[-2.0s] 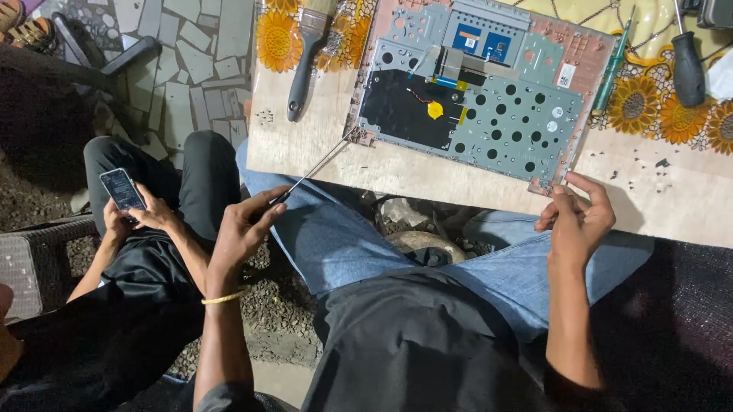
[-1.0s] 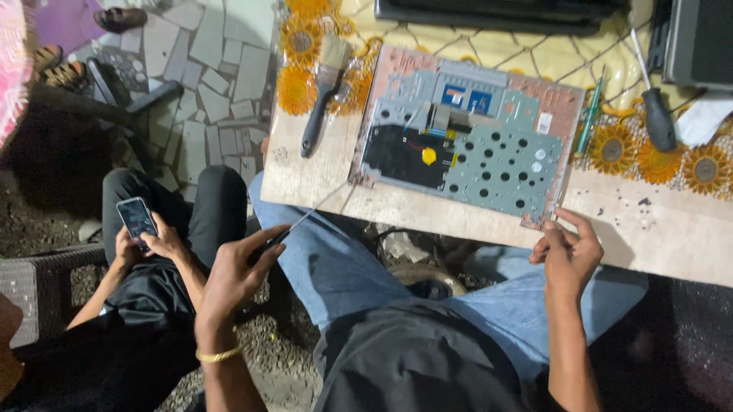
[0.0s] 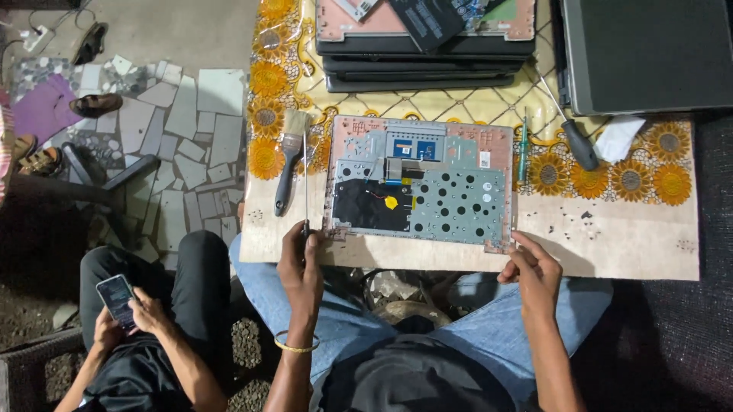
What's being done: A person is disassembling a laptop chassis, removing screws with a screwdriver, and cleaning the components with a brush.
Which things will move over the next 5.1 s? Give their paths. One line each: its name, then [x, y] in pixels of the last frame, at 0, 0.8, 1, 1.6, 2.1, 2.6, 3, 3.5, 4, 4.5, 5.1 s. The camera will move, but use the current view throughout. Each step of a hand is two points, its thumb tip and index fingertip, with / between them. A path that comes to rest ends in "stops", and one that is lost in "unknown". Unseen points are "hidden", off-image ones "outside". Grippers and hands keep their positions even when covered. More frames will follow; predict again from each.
long thin screwdriver with black and blue handle: [306, 204] [344, 189] [360, 187] [314, 189] [344, 216] [571, 254] [535, 225] [536, 226] [537, 227] [536, 228] [545, 232]
paintbrush with dark handle: [289, 158] [289, 158] [289, 158] [289, 158] [289, 158] [289, 158] [289, 158] [289, 158] [276, 163] [310, 160] [262, 169]
left hand: [310, 239]/[306, 222] [340, 212]/[339, 191] [351, 222]/[345, 200] [314, 218]/[309, 209] [348, 233]/[344, 225] [267, 167]/[236, 161] [249, 166]/[248, 171] [244, 173]/[228, 160] [266, 185]/[265, 184] [307, 183]/[297, 171] [267, 193]/[267, 188]
right hand: [510, 250]/[513, 233] [513, 250]/[517, 234] [513, 247]/[517, 233] [516, 246]/[518, 234] [514, 253]/[508, 244] [541, 262]/[537, 253] [504, 248]/[517, 236] [516, 247]/[519, 238] [515, 249]/[519, 238] [514, 248]/[518, 238] [522, 249]/[525, 239]

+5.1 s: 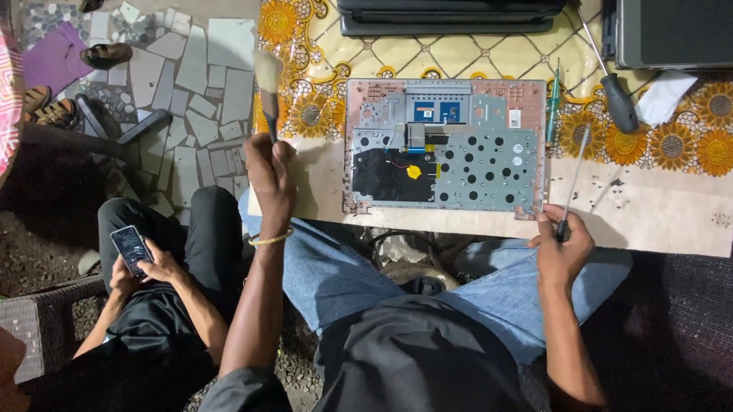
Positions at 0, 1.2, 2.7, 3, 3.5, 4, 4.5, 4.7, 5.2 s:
long thin screwdriver with black and blue handle: [569, 200] [476, 203] [674, 162] [708, 187] [719, 206] [712, 199] [706, 196] [704, 191] [698, 194]
paintbrush with dark handle: [270, 114] [368, 184] [314, 213] [341, 203] [445, 128] [504, 148] [545, 100] [561, 86] [559, 125]
left hand: [276, 145]/[276, 139] [407, 210]/[410, 213] [338, 227]/[348, 223] [336, 229]/[325, 218] [434, 138]/[426, 135] [513, 159]/[513, 151] [539, 102]/[538, 102] [543, 95]/[543, 100] [558, 130]/[537, 147]
right hand: [542, 217]/[546, 207] [423, 220]/[428, 202] [648, 178]/[648, 173] [675, 192]/[679, 192] [674, 203]/[676, 204] [669, 203]/[669, 208] [671, 209]/[664, 212] [668, 202]/[666, 210] [666, 204]/[664, 206]

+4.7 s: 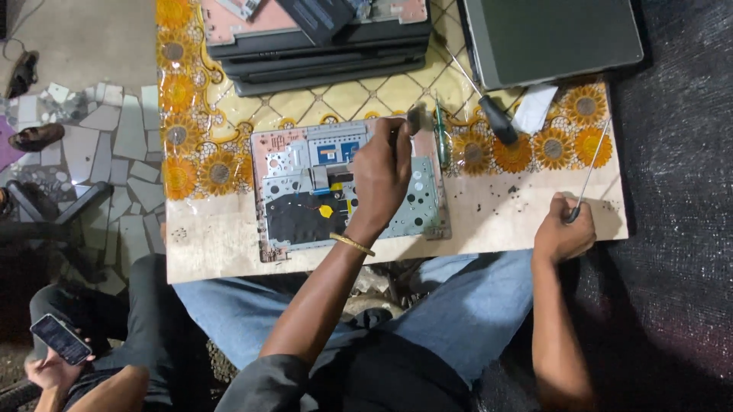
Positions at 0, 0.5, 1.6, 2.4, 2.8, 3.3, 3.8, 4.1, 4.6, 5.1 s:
long thin screwdriver with black and blue handle: [586, 183] [583, 186] [581, 182] [451, 129] [446, 122] stops
paintbrush with dark handle: [405, 124] [409, 159] [420, 221] [371, 248] [368, 211] [361, 194] [410, 190] [407, 198] [361, 236] [292, 185]
left hand: [403, 130]/[408, 134] [419, 159]/[411, 176] [423, 221]/[419, 240] [361, 255]/[370, 245] [367, 227]/[368, 214] [355, 200]/[358, 197] [413, 200]/[413, 195] [400, 211]/[400, 207] [344, 253]/[349, 242] [282, 220]/[279, 205]
right hand: [562, 197]/[562, 204] [562, 199]/[560, 202] [559, 196]/[558, 200] [450, 154]/[462, 134] [446, 144]/[454, 137] stops

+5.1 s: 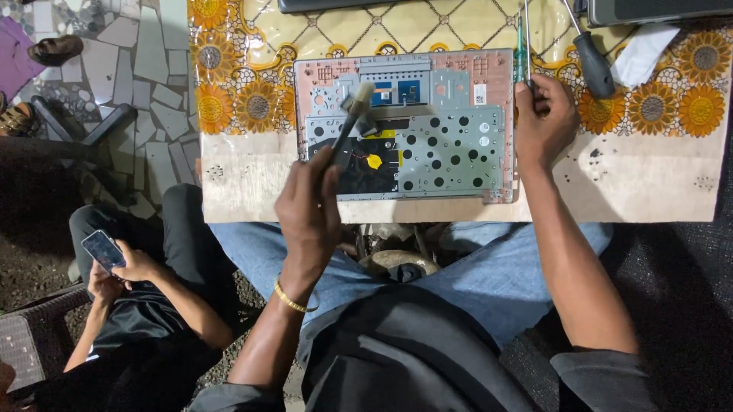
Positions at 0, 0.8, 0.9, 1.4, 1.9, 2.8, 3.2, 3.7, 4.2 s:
paintbrush with dark handle: [346, 130] [305, 191] [308, 201] [364, 194] [369, 148] [353, 145] [333, 174] [302, 188] [294, 202]
left hand: [332, 171]/[329, 153] [292, 217]/[291, 204] [301, 216]/[299, 212] [359, 218]/[355, 205] [388, 159]/[368, 182] [376, 135]/[349, 148] [310, 144]/[306, 180] [304, 166]/[288, 199] [290, 178]/[277, 212]

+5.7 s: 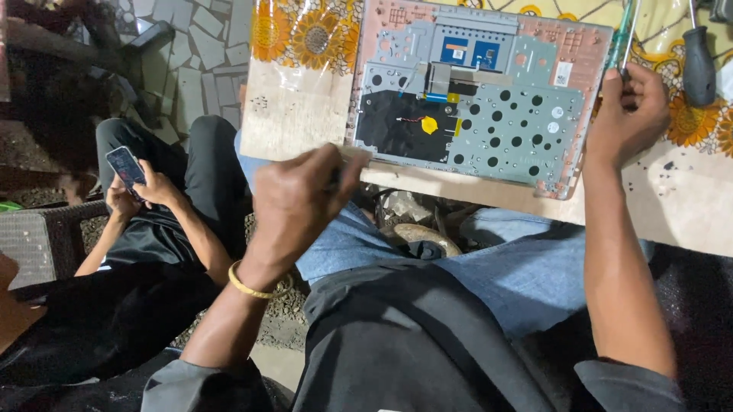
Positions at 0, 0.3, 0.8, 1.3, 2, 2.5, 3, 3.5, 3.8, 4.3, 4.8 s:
paintbrush with dark handle: [357, 172] [344, 157] [357, 100] [359, 156] [362, 40] [362, 50] [385, 40] [419, 20] [410, 13] [377, 13] [380, 20]
left hand: [367, 161]/[332, 184] [347, 147]/[327, 163] [363, 64]/[347, 99] [366, 141]/[329, 166] [367, 62]/[363, 50] [354, 20]/[352, 52] [405, 36]/[404, 42] [423, 25]/[430, 20] [394, 17]/[403, 20] [378, 15]/[375, 17] [384, 19]/[383, 24]

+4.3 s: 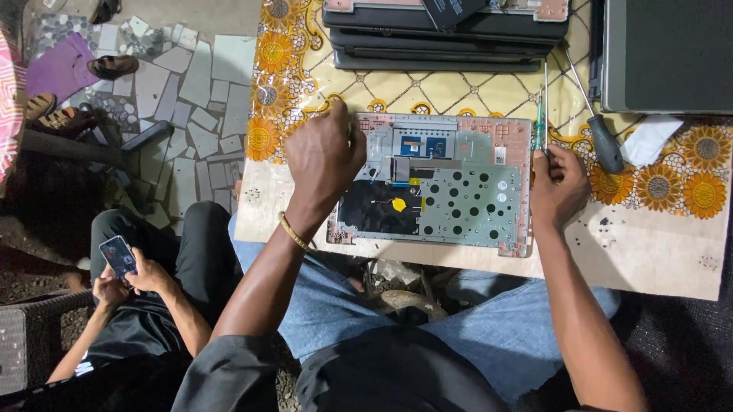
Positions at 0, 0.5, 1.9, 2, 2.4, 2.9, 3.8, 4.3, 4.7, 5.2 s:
paintbrush with dark handle: [346, 126] [349, 131] [349, 170] [353, 177] [341, 165] [344, 216] [345, 215] [371, 235] [429, 247] [442, 254]
left hand: [347, 128]/[345, 128] [351, 130]/[351, 134] [349, 167]/[337, 176] [353, 173]/[338, 182] [338, 159]/[335, 169] [361, 203]/[351, 213] [345, 214]/[350, 219] [372, 256]/[385, 255] [424, 268]/[426, 264] [448, 260]/[451, 256]

